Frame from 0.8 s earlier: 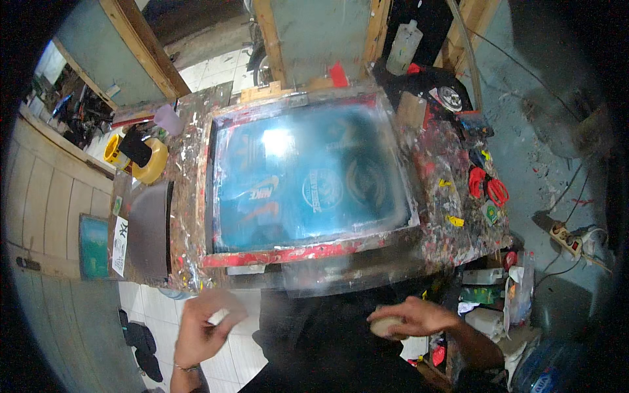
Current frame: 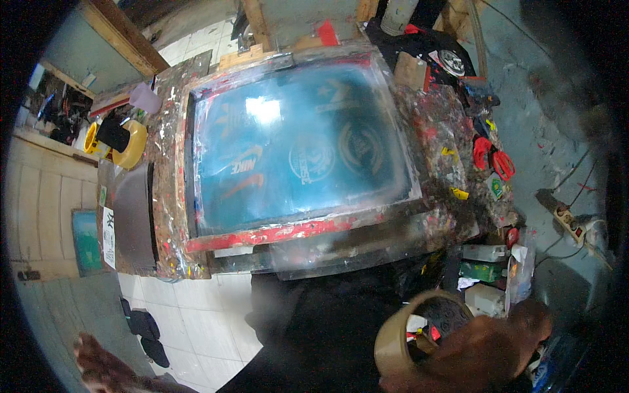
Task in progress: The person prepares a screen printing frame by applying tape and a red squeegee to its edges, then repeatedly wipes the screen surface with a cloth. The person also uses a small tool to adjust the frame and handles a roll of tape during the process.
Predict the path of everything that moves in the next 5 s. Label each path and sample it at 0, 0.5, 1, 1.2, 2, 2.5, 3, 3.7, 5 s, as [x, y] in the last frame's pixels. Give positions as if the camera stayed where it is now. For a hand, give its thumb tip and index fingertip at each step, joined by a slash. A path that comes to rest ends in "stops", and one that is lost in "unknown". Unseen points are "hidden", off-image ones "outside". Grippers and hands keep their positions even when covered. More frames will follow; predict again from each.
roll of tan packing tape: [425, 339] [439, 303] [487, 206] [488, 197] stops
left hand: [118, 349]/[119, 352] [111, 336]/[111, 339] [117, 318]/[115, 319] [120, 320]/[117, 321] [217, 231]/[219, 229] [257, 218]/[258, 220] [261, 223]/[252, 222] stops
right hand: outside/[381, 392] [429, 314]/[418, 297] [477, 203]/[494, 177] [482, 239]/[502, 199] [381, 209]/[384, 211] [371, 198]/[379, 200] [369, 206]/[379, 209] [373, 204]/[382, 206] [368, 208]/[379, 209]

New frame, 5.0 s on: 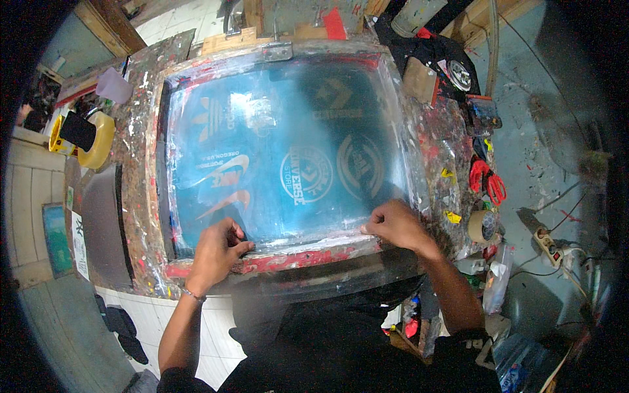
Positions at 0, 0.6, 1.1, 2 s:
strip of clear tape: [307, 242] [310, 233] [369, 229] [369, 229]
left hand: [250, 245]/[236, 241] [299, 237]/[298, 225] [347, 258]/[352, 243] [323, 246]/[330, 240]
right hand: [364, 229]/[375, 228] [357, 219]/[359, 211] [384, 258]/[388, 242] [371, 256]/[375, 245]

